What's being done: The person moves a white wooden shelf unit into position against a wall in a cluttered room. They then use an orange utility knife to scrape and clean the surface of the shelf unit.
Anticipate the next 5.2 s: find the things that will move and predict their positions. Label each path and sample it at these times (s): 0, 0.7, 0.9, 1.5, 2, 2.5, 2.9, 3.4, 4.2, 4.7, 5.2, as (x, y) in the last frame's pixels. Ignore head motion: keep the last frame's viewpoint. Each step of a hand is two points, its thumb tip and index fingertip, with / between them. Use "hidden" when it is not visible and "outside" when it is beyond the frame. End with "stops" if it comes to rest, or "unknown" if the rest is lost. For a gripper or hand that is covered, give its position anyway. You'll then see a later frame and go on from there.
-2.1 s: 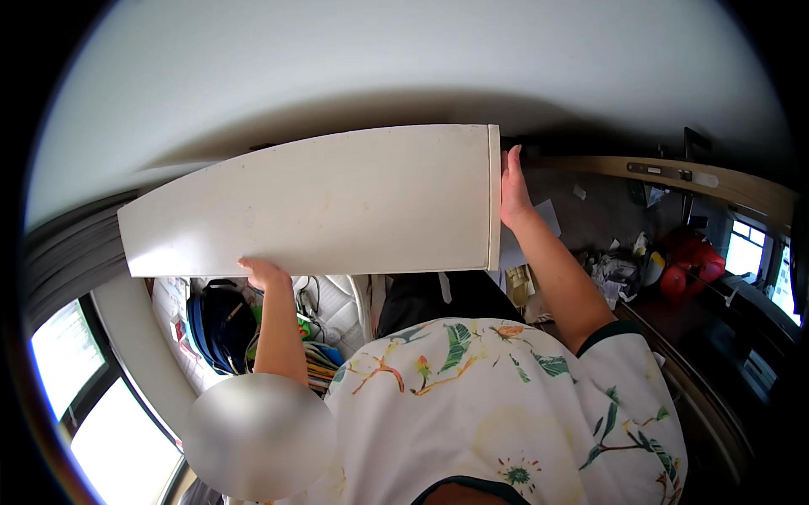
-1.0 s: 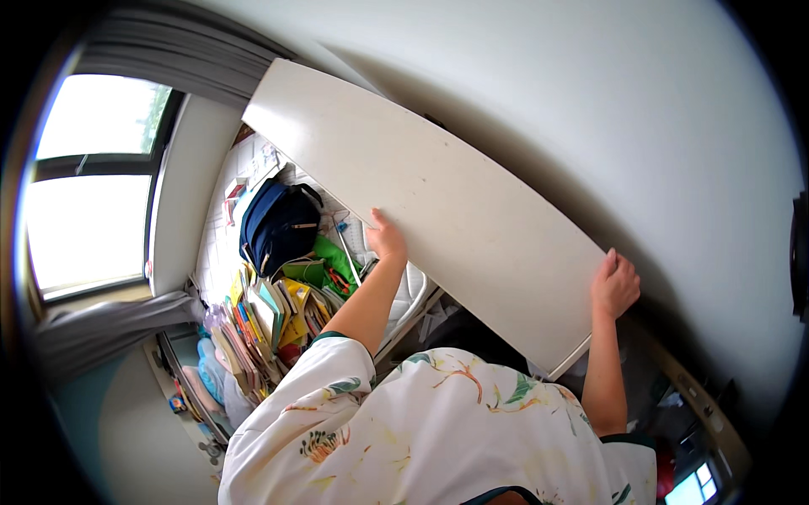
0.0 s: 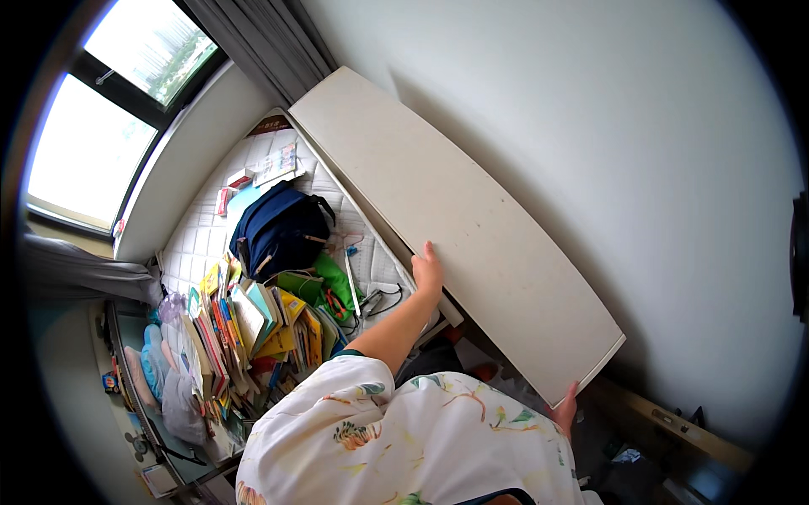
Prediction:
white wooden shelf unit: (461, 230) (481, 255) (482, 257) (497, 282) (508, 318) (516, 350) (513, 335) (421, 258) stops
left hand: (428, 241)/(425, 259) (415, 225)/(432, 230) (408, 219)/(421, 223) (429, 242)/(442, 246) (453, 294)/(465, 297) (478, 341)/(486, 342) (485, 346)/(485, 346) (479, 369)/(474, 369) (386, 381)/(380, 365) (365, 387)/(365, 379) (387, 456)/(387, 450)
right hand: (579, 381)/(567, 379) (561, 381)/(557, 371) (554, 371)/(548, 366) (556, 396)/(551, 393) (569, 431)/(562, 423) (569, 450)/(562, 447) (540, 466)/(532, 468) (507, 425)/(506, 432) (416, 364)/(422, 357) (453, 360)/(458, 359) (478, 350)/(483, 349)

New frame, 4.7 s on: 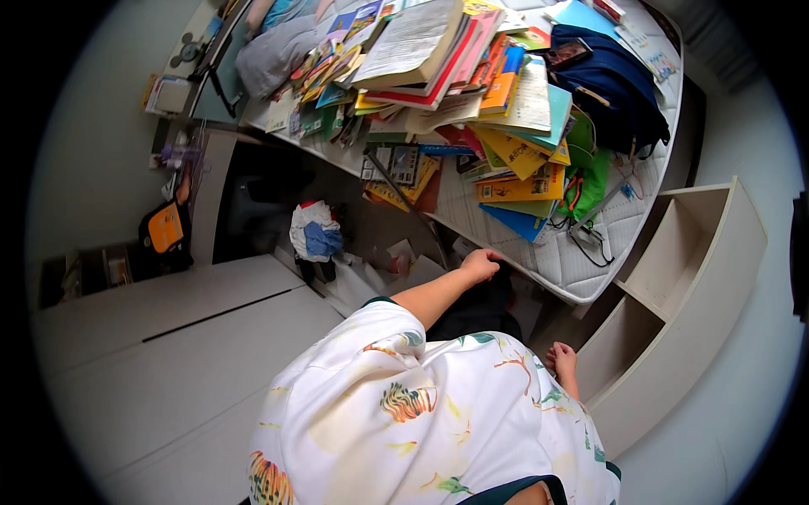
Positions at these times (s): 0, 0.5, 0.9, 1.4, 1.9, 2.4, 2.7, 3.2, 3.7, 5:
orange-handled pliers: (573, 193) (573, 193) (573, 193) (573, 193) (573, 193) (573, 193) (573, 193) (573, 193) (573, 193) (603, 441)
left hand: (496, 268)/(499, 259) (410, 313)/(415, 308) (405, 315)/(405, 307) (344, 265)/(345, 261) (329, 256)/(330, 249) (370, 263)/(373, 254) (373, 261)/(377, 253) (349, 279)/(351, 273) (365, 322)/(367, 314) (495, 280)/(502, 273)
right hand: (554, 342)/(554, 343) (552, 343)/(552, 345) (531, 309)/(533, 313) (502, 320)/(508, 324) (459, 298)/(465, 299) (492, 393)/(490, 395) (482, 365)/(481, 366) (497, 339)/(498, 341) (573, 210)/(580, 208) (600, 438)/(593, 420)

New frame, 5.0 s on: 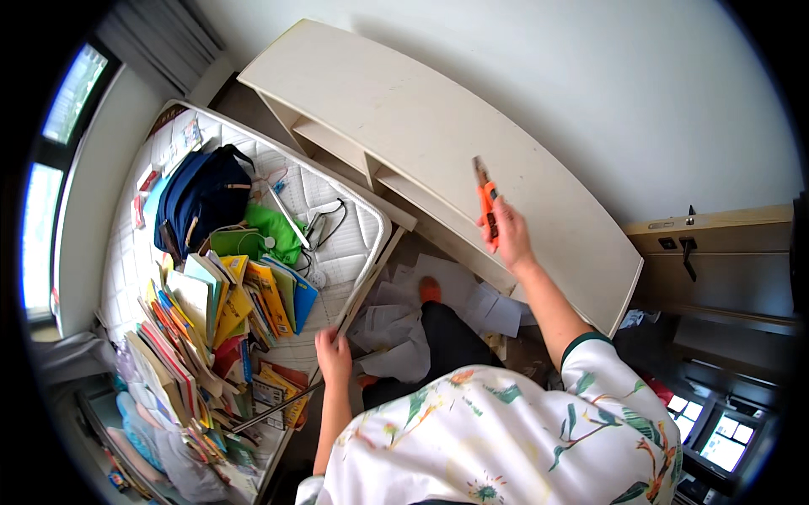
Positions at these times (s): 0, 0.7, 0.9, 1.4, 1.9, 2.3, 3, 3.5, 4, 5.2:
orange-handled pliers: (488, 202) (505, 77) (462, 90) (395, 23) (345, 24) outside (316, 0) outside (340, 18) (493, 132)
left hand: (342, 337)/(336, 330) (398, 105)/(382, 85) (397, 112)/(382, 89) (402, 112)/(386, 92) (411, 109)/(395, 89) (413, 110)/(396, 89) unknown
right hand: (500, 198)/(482, 211) (513, 96)/(498, 112) (466, 99)/(463, 126) (410, 39)/(416, 66) (349, 34)/(376, 42) outside (326, 8)/(347, 21) outside/(332, 6) (341, 15)/(370, 23) (529, 128)/(499, 148)

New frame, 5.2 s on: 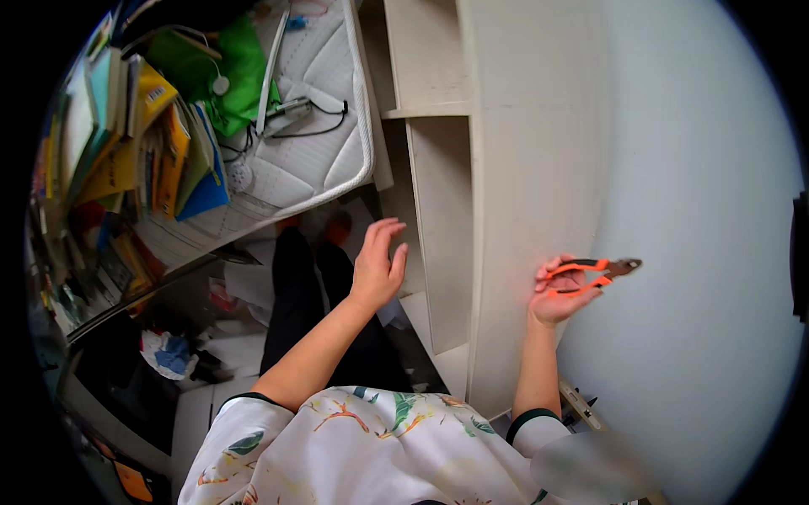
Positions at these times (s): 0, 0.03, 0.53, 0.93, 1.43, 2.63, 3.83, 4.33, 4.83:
orange-handled pliers: (592, 274) (596, 278) hidden hidden hidden (538, 290) (619, 285) (616, 291) (616, 308)
left hand: (404, 247)/(402, 227) (403, 256)/(402, 239) (388, 264)/(389, 256) (381, 254)/(381, 246) (382, 256)/(383, 249) (564, 215)/(584, 184) unknown
right hand: (607, 295)/(563, 260) (611, 300)/(567, 263) (642, 344)/(635, 293) (634, 346)/(623, 291) (629, 345)/(615, 286) (555, 299)/(519, 280) (622, 287)/(624, 278) (623, 286)/(625, 277) (636, 305)/(629, 304)

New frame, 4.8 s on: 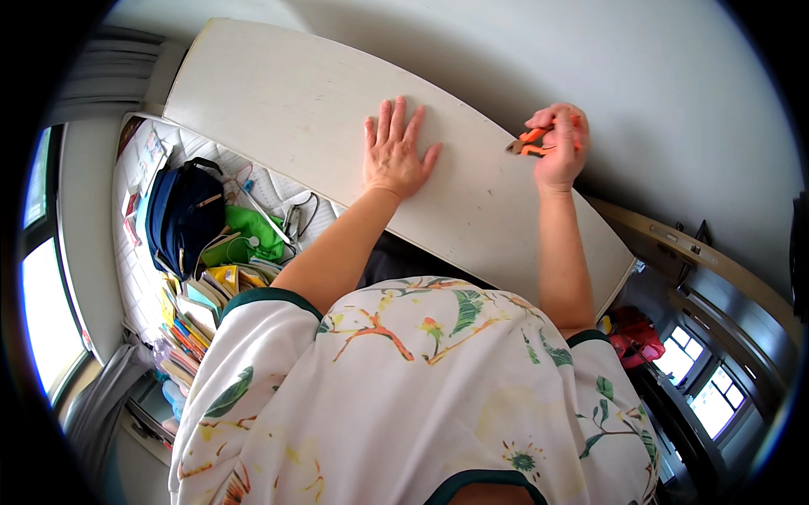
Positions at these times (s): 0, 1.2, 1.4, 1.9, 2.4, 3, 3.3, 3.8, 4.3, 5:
orange-handled pliers: (536, 141) (521, 130) (534, 119) (544, 134) (592, 171) (574, 170) (577, 173) (579, 179) (605, 205) (601, 202)
right hand: (560, 114)/(552, 121) (541, 103)/(531, 107) (543, 99)/(533, 102) (566, 108)/(556, 112) (607, 155)/(602, 157) (594, 155)/(594, 156) (600, 159)/(601, 160) (589, 163)/(591, 164) (625, 197)/(629, 198) (618, 191)/(625, 193)

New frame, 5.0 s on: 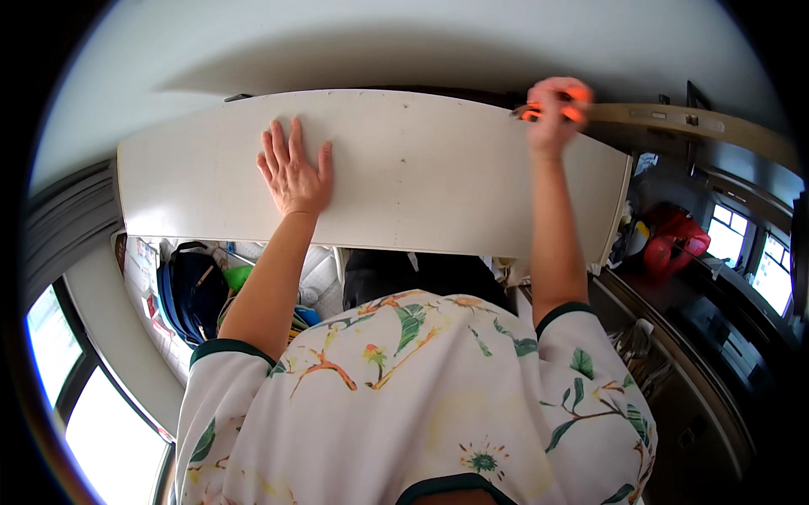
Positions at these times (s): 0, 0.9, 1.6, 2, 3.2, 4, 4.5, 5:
orange-handled pliers: (538, 110) (567, 121) (423, 73) (369, 64) (358, 77) (330, 59) (327, 70) (324, 74)
right hand: (552, 86)/(561, 85) (582, 102)/(592, 102) (433, 37)/(445, 32) (353, 48)/(361, 38) (345, 49)/(351, 41) (311, 45)/(315, 34) (311, 51)/(319, 37) (313, 55)/(319, 43)

